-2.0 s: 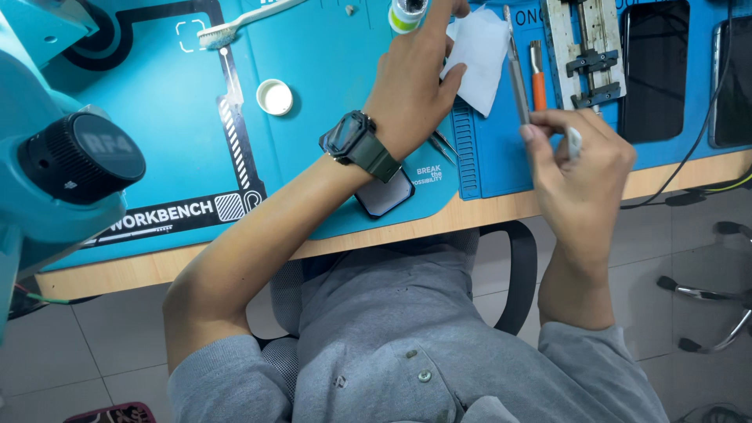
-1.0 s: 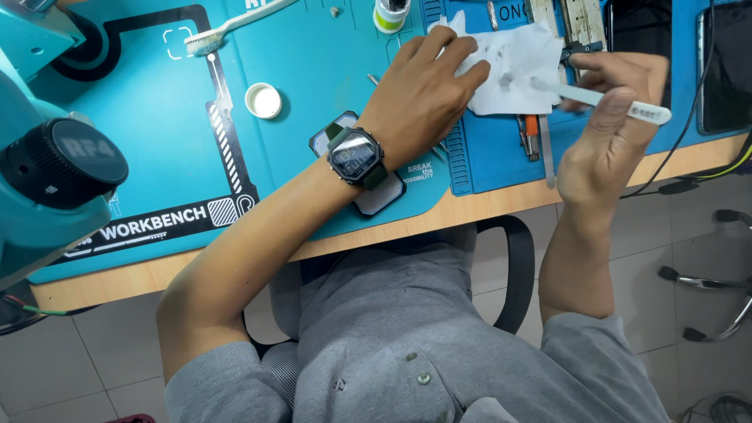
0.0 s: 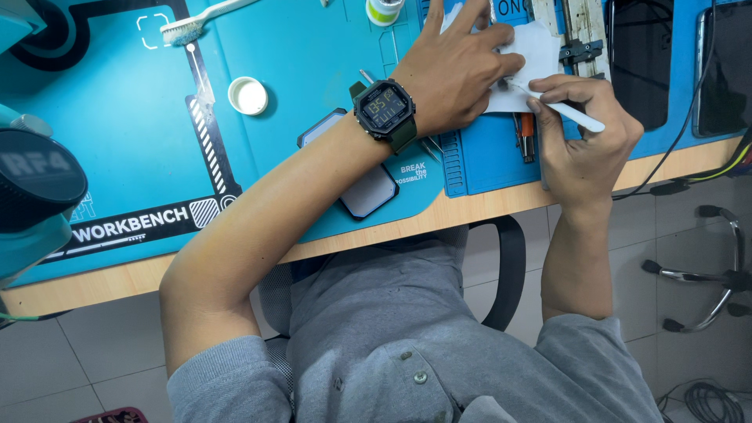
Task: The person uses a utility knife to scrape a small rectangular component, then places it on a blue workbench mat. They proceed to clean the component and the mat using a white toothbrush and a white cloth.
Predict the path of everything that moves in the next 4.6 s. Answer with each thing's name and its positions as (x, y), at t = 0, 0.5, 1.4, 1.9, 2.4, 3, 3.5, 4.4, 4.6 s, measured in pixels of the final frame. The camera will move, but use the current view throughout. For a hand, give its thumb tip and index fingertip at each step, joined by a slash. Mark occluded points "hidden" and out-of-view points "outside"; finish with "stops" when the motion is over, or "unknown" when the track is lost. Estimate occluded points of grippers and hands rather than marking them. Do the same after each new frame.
stained white cloth: (515, 67) (516, 69) (523, 71) (519, 72) (492, 74) stops
white flat scraper tool: (555, 105) (558, 108) (549, 136) (615, 120) (475, 196) (396, 218) (395, 215) (446, 186) (437, 177)
left hand: (488, 82)/(509, 64) (489, 77)/(512, 61) (486, 62)/(508, 61) (491, 69)/(515, 48) (363, 113)/(373, 97) (373, 219)/(336, 159) (376, 207)/(338, 158) stops
right hand: (533, 90)/(548, 94) (540, 92)/(554, 97) (531, 116)/(545, 126) (602, 109)/(616, 102) (469, 197)/(472, 175) (403, 228)/(385, 214) (401, 217)/(382, 211) (428, 205)/(402, 196) (395, 214)/(383, 182)

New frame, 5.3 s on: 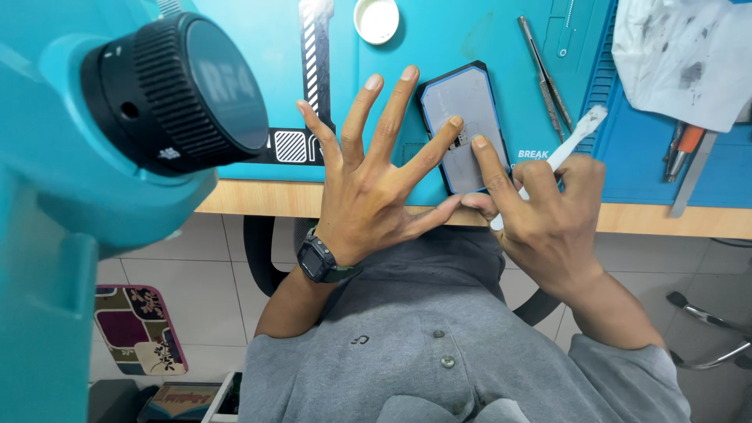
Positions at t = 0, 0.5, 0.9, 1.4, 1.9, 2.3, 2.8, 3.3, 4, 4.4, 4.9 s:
white flat scraper tool: (549, 168) (546, 173) (543, 162) (540, 153) (571, 158) (548, 178) (521, 167) (523, 157) (630, 195) (619, 189) (620, 173)
gray rectangular stencil holder with black and blue rim: (463, 129) (463, 129) (463, 129) (463, 129) (463, 129) (463, 129) (463, 129) (463, 129) (482, 147) (491, 137) (481, 133)
left hand: (474, 193)/(462, 122) (474, 190)/(462, 122) (475, 194)/(462, 122) (475, 198)/(462, 121) (474, 195)/(462, 123) (473, 193)/(463, 122) (474, 193)/(462, 121) (472, 190)/(466, 121) (518, 186)/(455, 80) (530, 187)/(486, 104) (465, 185)/(459, 136)
right hand: (483, 185)/(477, 144) (469, 209)/(475, 152) (465, 192)/(477, 134) (456, 200)/(473, 125) (502, 195)/(528, 118) (488, 205)/(502, 198) (471, 187)/(510, 203) (474, 188)/(514, 196) (551, 185)/(625, 165) (533, 189)/(602, 145) (525, 185)/(572, 120)

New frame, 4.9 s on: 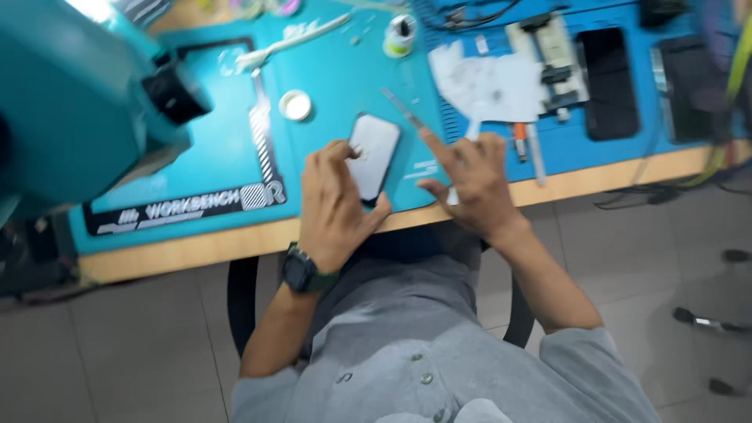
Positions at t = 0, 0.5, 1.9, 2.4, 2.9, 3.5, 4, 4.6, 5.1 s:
white flat scraper tool: (464, 159) (435, 163) (426, 159) (414, 175) (421, 174) (420, 177) (422, 178) (421, 183) (411, 187)
gray rectangular stencil holder with black and blue rim: (370, 157) (353, 175) stops
left hand: (377, 198)/(353, 159) (360, 206)/(334, 165) (356, 208)/(328, 189) (356, 206)/(327, 189) (351, 196)/(346, 185) (347, 199)/(350, 192) (350, 199)/(346, 192) (349, 206)/(337, 194) (348, 206)/(339, 193)
right hand: (416, 186)/(420, 135) (401, 215)/(385, 177) (401, 220)/(375, 183) (377, 233)/(365, 186) (378, 234)/(370, 184) (378, 236)/(369, 185) (376, 236)/(376, 181) (372, 239)/(376, 187) (360, 242)/(363, 189)

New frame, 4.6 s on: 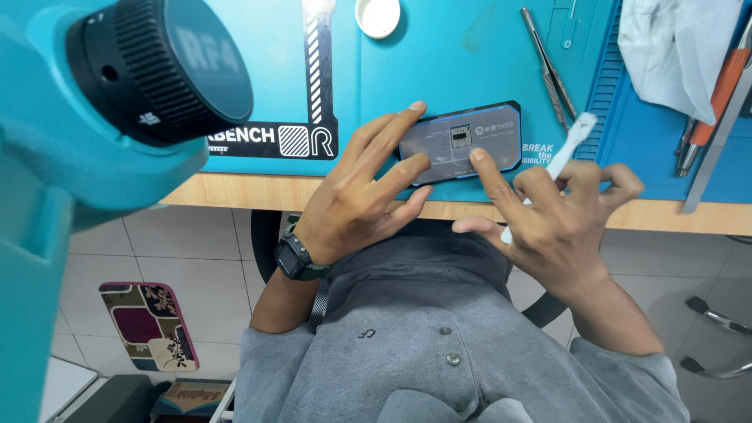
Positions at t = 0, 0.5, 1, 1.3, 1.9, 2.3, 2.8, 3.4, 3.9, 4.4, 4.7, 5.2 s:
white flat scraper tool: (548, 176) (531, 179) (512, 192) (506, 192) (500, 195) (522, 195) (513, 196) (516, 194) (528, 192) (532, 190) (523, 194) (531, 190)
left hand: (434, 179)/(424, 162) (432, 176)/(427, 162) (431, 184)/(410, 168) (429, 180)/(416, 169) (431, 183)/(408, 162) (431, 185)/(416, 164) (428, 180)/(431, 161) (429, 181)/(432, 159) (430, 175)/(445, 154) stops
right hand: (452, 232)/(475, 155) (435, 232)/(457, 155) (423, 242)/(446, 162) (416, 241)/(441, 163) (412, 249)/(437, 171) (424, 242)/(452, 161) (421, 239)/(459, 156) (426, 238)/(459, 155) (435, 230)/(475, 149) (437, 229)/(475, 148) (431, 232)/(469, 151) (434, 228)/(474, 148)

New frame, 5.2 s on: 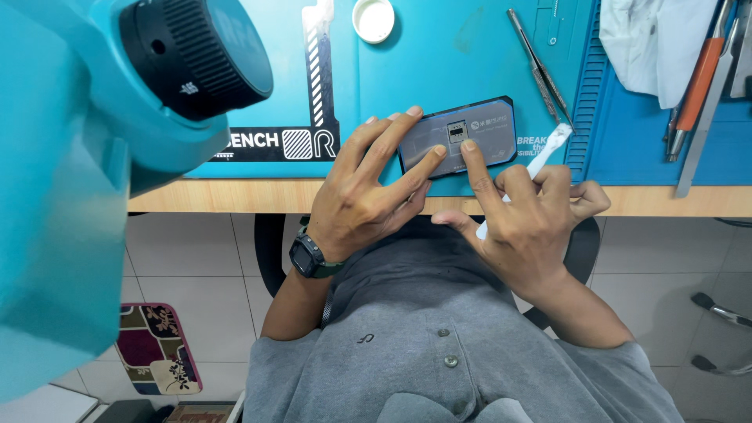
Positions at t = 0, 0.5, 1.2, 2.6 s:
white flat scraper tool: (524, 180) (530, 181) (528, 167) (503, 194)
right hand: (434, 222)/(468, 144) (439, 221)/(472, 142) (435, 221)/(465, 145) (408, 236)/(448, 152)

